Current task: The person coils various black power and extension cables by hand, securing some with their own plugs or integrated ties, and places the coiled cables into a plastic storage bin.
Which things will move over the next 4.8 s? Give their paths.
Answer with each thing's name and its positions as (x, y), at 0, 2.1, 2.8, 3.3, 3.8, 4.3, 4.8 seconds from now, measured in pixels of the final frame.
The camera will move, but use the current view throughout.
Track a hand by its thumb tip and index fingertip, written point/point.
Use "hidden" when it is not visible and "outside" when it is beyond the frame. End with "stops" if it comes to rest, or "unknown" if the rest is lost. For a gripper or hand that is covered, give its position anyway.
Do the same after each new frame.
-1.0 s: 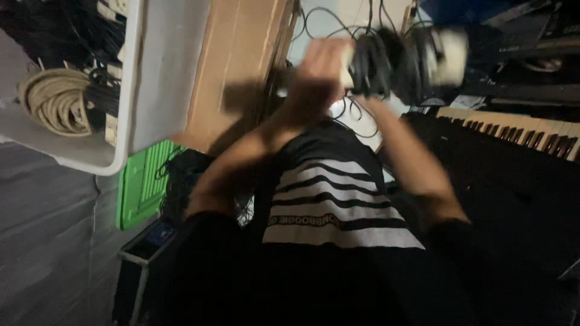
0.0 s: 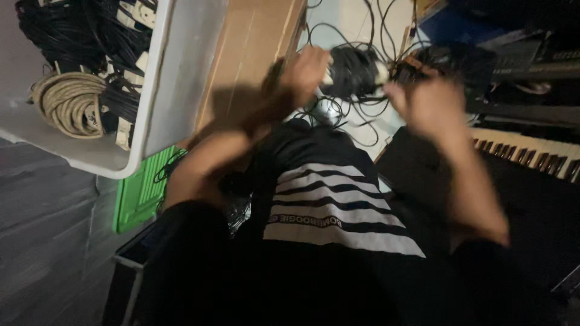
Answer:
white power strip wound with black cable: (352, 72) (376, 132) (382, 130) (344, 49) (384, 68) (385, 129) (349, 48)
left hand: (320, 69)/(326, 54) (335, 114)/(351, 103) (339, 110)/(355, 94) (306, 54)/(312, 30) (328, 76)/(339, 55) (333, 119)/(347, 108) (322, 71)/(312, 46)

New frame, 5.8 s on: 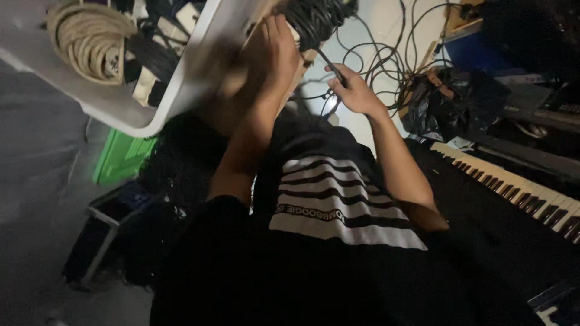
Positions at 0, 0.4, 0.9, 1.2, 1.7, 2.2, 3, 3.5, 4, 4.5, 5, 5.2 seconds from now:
white power strip wound with black cable: (316, 15) (292, 43) (271, 56) (262, 55) (262, 57) (249, 60) (246, 64) (262, 58) (264, 56) (263, 56) (266, 58) (268, 58)
left hand: (284, 38)/(281, 19) (295, 76)/(274, 58) (295, 96)/(278, 87) (300, 97)/(294, 96) (317, 81)/(311, 38) (288, 90)/(290, 90) (297, 81)/(289, 81) (330, 70)/(324, 72) (329, 72)/(333, 70) (331, 74)/(330, 54) (338, 68)/(330, 68) (338, 65)/(332, 64)
right hand: (330, 87)/(328, 73) (315, 77)/(313, 69) (280, 71)/(292, 49) (279, 69)/(288, 50) (304, 81)/(306, 51) (312, 100)/(310, 103) (326, 78)/(325, 73) (331, 70)/(334, 67) (342, 77)/(340, 69) (331, 73)/(333, 55) (340, 62)/(343, 61) (349, 58)/(352, 58)

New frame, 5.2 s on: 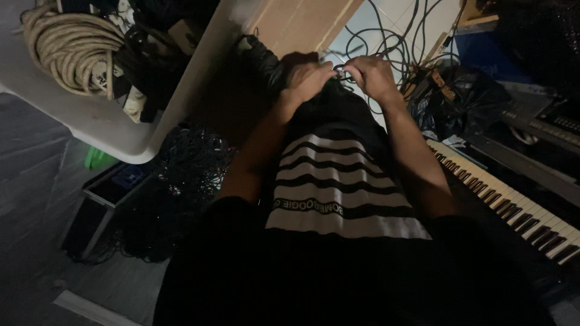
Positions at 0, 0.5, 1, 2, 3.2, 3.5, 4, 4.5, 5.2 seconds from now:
white power strip wound with black cable: (263, 63) (267, 65) (262, 65) (274, 72) (269, 70) (272, 70) (277, 65) (281, 71) (268, 64)
left hand: (334, 72)/(327, 69) (326, 61)/(326, 56) (311, 55)/(310, 44) (348, 103)/(332, 82) (291, 50)/(287, 43) (312, 70)/(323, 60) (338, 82)/(335, 80) (304, 47)/(301, 48) (331, 70)/(331, 61)
right hand: (346, 68)/(349, 67) (398, 67)/(399, 67) (438, 88)/(433, 91) (350, 105)/(351, 94) (437, 76)/(436, 76) (382, 80)/(377, 71) (378, 80)/(373, 70) (429, 81)/(425, 75) (332, 48)/(337, 25)

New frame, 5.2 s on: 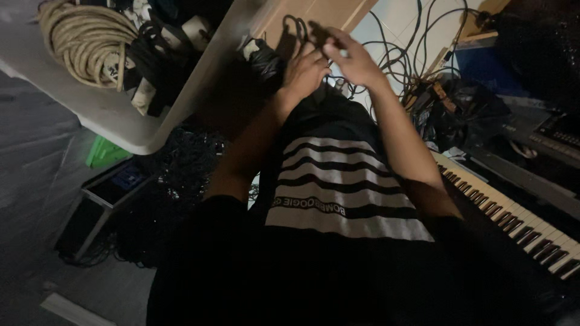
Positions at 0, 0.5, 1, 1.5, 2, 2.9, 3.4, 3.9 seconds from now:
white power strip wound with black cable: (266, 62) (264, 68) (258, 70) (261, 75) (258, 73) (246, 72) (253, 70) (273, 67)
left hand: (328, 72)/(327, 63) (290, 92)/(280, 75) (272, 90)/(249, 83) (263, 101)/(243, 83) (276, 95)/(246, 85) (275, 84)/(253, 85) (276, 99)/(260, 82) (283, 94)/(255, 62)
right hand: (328, 49)/(335, 28) (340, 41)/(339, 33) (340, 65)/(346, 46) (292, 82)/(290, 71) (289, 86)/(286, 83) (272, 88)/(264, 62) (277, 92)/(275, 80) (294, 115)/(300, 95)

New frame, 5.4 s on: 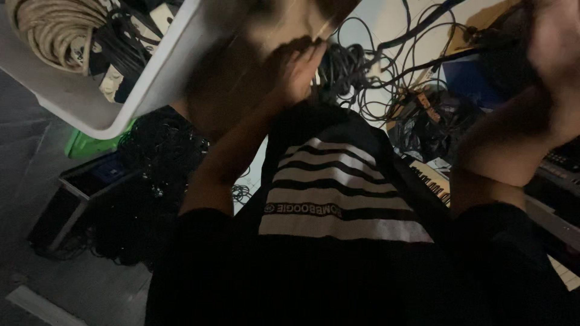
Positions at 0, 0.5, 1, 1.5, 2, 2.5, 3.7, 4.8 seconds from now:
white power strip wound with black cable: (343, 71) (345, 81) (386, 74) outside (396, 58) (363, 22) (290, 106) (289, 125)
left hand: (306, 73)/(320, 38) (328, 57)/(339, 49) (347, 54)/(367, 35) outside (350, 35)/(378, 0) (328, 16)/outside (260, 108)/(261, 83) (259, 134)/(252, 107)

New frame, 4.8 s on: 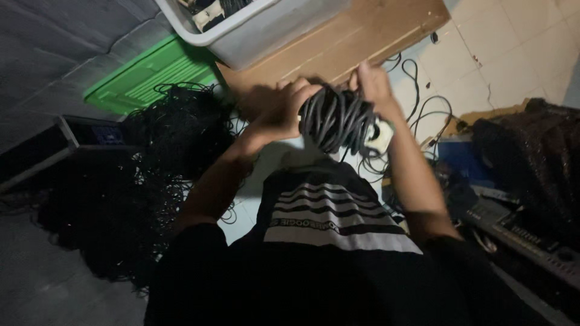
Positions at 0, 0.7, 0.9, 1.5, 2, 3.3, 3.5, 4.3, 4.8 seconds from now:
white power strip wound with black cable: (341, 120) (331, 59) (333, 59) (302, 73) (284, 78) (285, 77) (283, 73) (280, 78) (275, 82)
left hand: (317, 116)/(323, 90) (313, 85)/(305, 66) (311, 74)/(300, 55) (266, 77)/(261, 72) (267, 78)/(266, 75) (333, 103)/(339, 102) (335, 84)/(337, 82) (323, 94)/(324, 91) (317, 87)/(316, 85)
right hand: (363, 63)/(356, 85) (343, 146)/(333, 143) (373, 145)/(341, 140) (339, 128)/(331, 106) (320, 119)/(317, 100) (341, 129)/(338, 118) (331, 134)/(340, 120) (393, 148)/(388, 160) (382, 177)/(382, 177)

